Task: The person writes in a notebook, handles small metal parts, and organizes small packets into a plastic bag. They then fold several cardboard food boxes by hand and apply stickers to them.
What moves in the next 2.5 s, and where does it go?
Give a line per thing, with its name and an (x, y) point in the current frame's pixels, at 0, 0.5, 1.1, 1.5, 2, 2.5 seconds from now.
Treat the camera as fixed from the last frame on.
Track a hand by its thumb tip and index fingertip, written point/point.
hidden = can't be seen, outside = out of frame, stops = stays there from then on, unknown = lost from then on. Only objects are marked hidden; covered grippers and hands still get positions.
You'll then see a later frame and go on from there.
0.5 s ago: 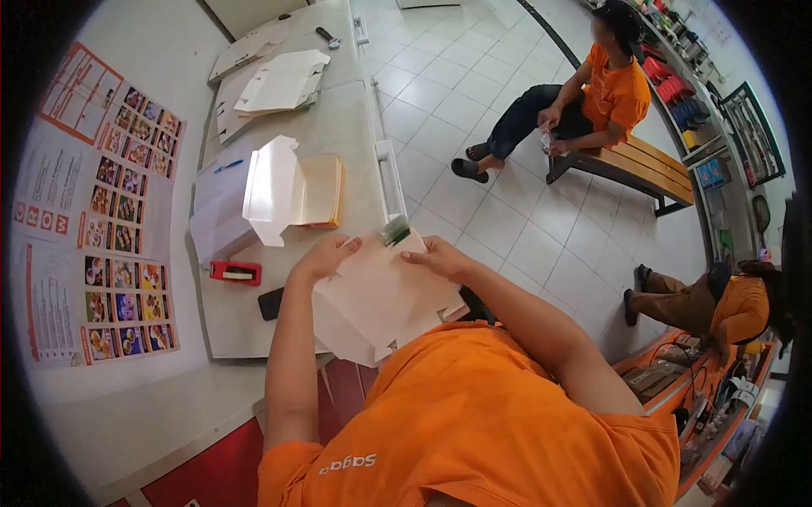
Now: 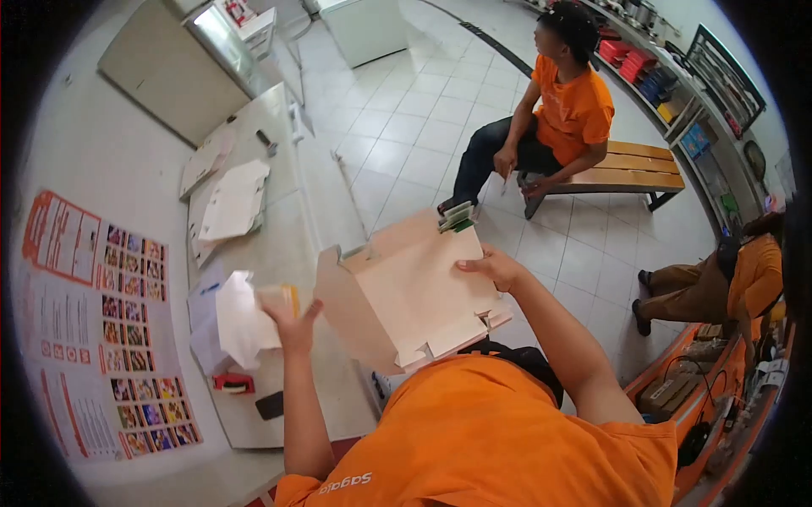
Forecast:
creased cardboard food box blank with green tabs: (412, 286) (411, 202) (214, 182) (205, 190) (219, 176) (219, 176)
flat cardboard box blank with yellow and green print: hidden hidden hidden hidden (224, 214) (316, 91)
left hand: (307, 294)/(270, 289) (415, 268)/(415, 245) (188, 227)/(191, 222) (268, 188)/(247, 188) (212, 208)/(214, 210) (345, 145)/(348, 113)
right hand: (456, 262)/(447, 257) (450, 208)/(448, 199) (334, 143)/(324, 146) (387, 174)/(388, 174) (430, 195)/(430, 196) (317, 105)/(322, 78)

